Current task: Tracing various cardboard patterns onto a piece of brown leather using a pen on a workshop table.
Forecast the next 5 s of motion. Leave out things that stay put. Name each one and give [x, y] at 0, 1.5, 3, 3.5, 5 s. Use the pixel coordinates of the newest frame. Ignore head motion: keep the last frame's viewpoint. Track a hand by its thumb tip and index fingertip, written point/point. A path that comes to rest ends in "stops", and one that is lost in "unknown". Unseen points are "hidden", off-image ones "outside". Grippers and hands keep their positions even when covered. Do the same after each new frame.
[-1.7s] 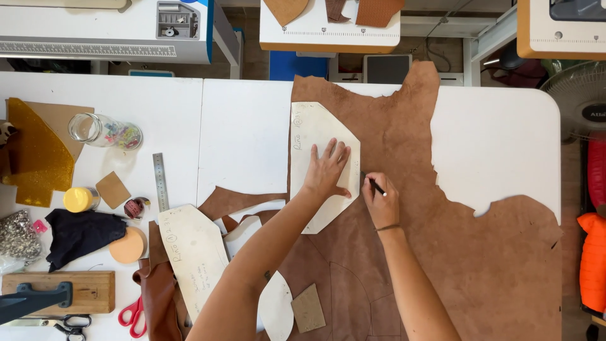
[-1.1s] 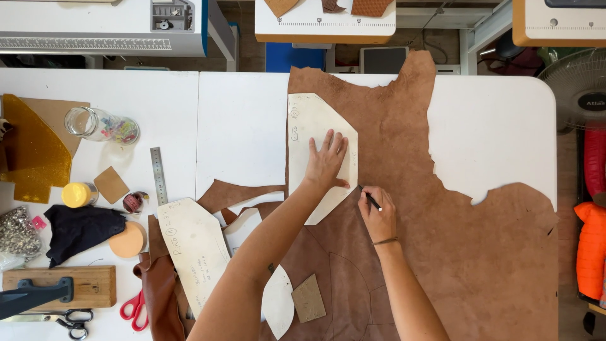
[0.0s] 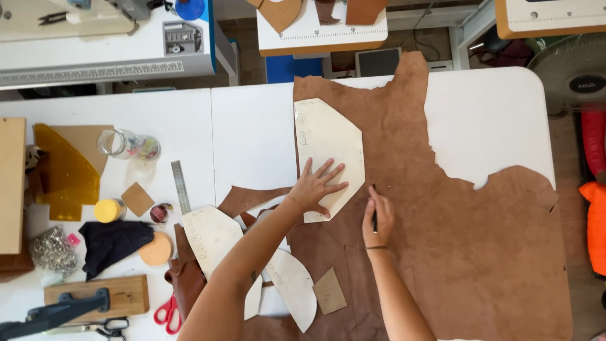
black pen: [374, 210] [335, 242] [327, 240] [345, 236] [342, 229]
left hand: [327, 218]/[349, 186] [329, 216]/[348, 183] [327, 216]/[349, 183] [326, 218]/[347, 184] [312, 218]/[327, 203]
right hand: [374, 201]/[369, 187] [333, 234]/[333, 234] [322, 233]/[320, 233] [338, 232]/[337, 231] [333, 226]/[333, 225]

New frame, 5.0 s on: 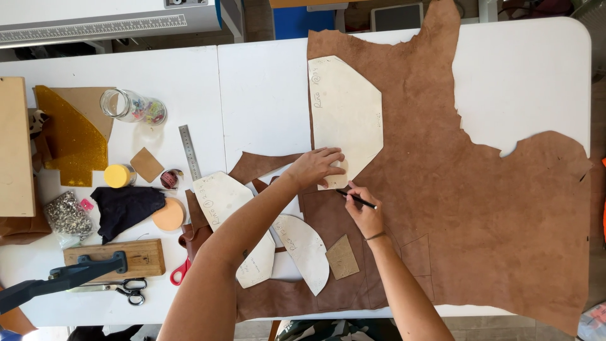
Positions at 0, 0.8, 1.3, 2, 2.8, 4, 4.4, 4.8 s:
black pen: [358, 199] [379, 179] [327, 174] [324, 166] [326, 121] [319, 71] [317, 63] [324, 63]
left hand: [325, 187]/[342, 172] [339, 190]/[340, 174] [376, 204]/[348, 183] [375, 202]/[345, 175] [372, 202]/[341, 169] stops
right hand: [348, 195]/[348, 194] [372, 173]/[366, 168] [323, 184]/[323, 179] [320, 175]/[319, 171] [318, 128]/[318, 124] [310, 68]/[310, 69] [308, 62]/[310, 61] [314, 60]/[313, 57]

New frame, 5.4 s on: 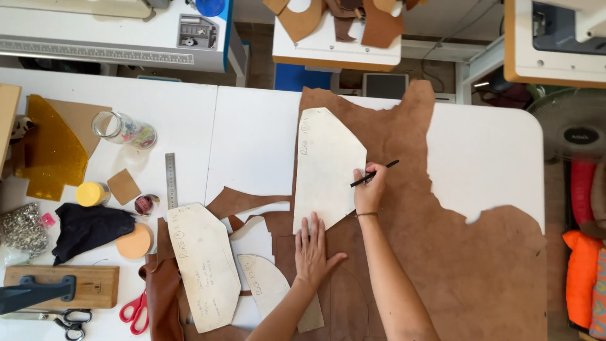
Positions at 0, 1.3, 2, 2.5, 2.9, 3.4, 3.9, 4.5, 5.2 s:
black pen: [375, 173] [422, 252] [433, 218] [436, 186] [437, 148] [441, 155] [358, 288] [342, 311] [445, 186]
six-sided cardboard pattern, cream with tan back: [329, 170] [456, 186] [396, 191] [395, 180] [392, 181] [355, 180] [232, 266] [204, 273] [312, 244]
large brown leather hide: [417, 246] [417, 246] [417, 246] [417, 246] [417, 246] [418, 251] [409, 280] [410, 294] [427, 269]
left hand: [348, 253]/[320, 219] [420, 281]/[407, 222] [368, 213]/[361, 190] [375, 202]/[373, 178] [372, 204]/[368, 175] [326, 192]/[322, 191] [224, 308]/[226, 312] [199, 321]/[201, 326] [275, 252]/[273, 248]
right hand: [357, 172]/[368, 170] [416, 231]/[430, 232] [412, 217]/[427, 211] [413, 183]/[430, 177] [415, 145]/[431, 144] [424, 144]/[434, 155] [349, 275]/[356, 287] [335, 300]/[335, 303] [427, 179]/[433, 180]

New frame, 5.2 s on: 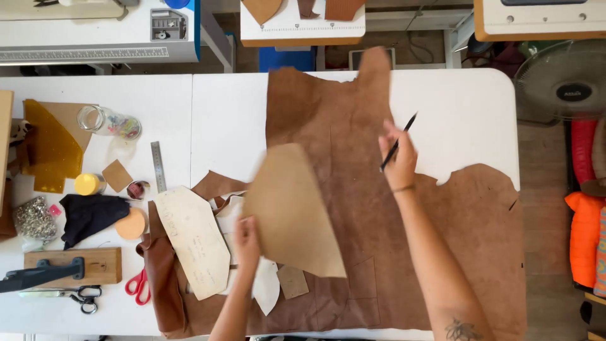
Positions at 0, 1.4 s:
black pen: [398, 142] [406, 152]
six-sided cardboard pattern, cream with tan back: [292, 213] [368, 151]
large brown leather hide: [386, 223] [393, 203]
left hand: [252, 221]/[252, 218] [358, 170]/[344, 143]
right hand: [381, 137]/[387, 138] [390, 152]/[397, 142]

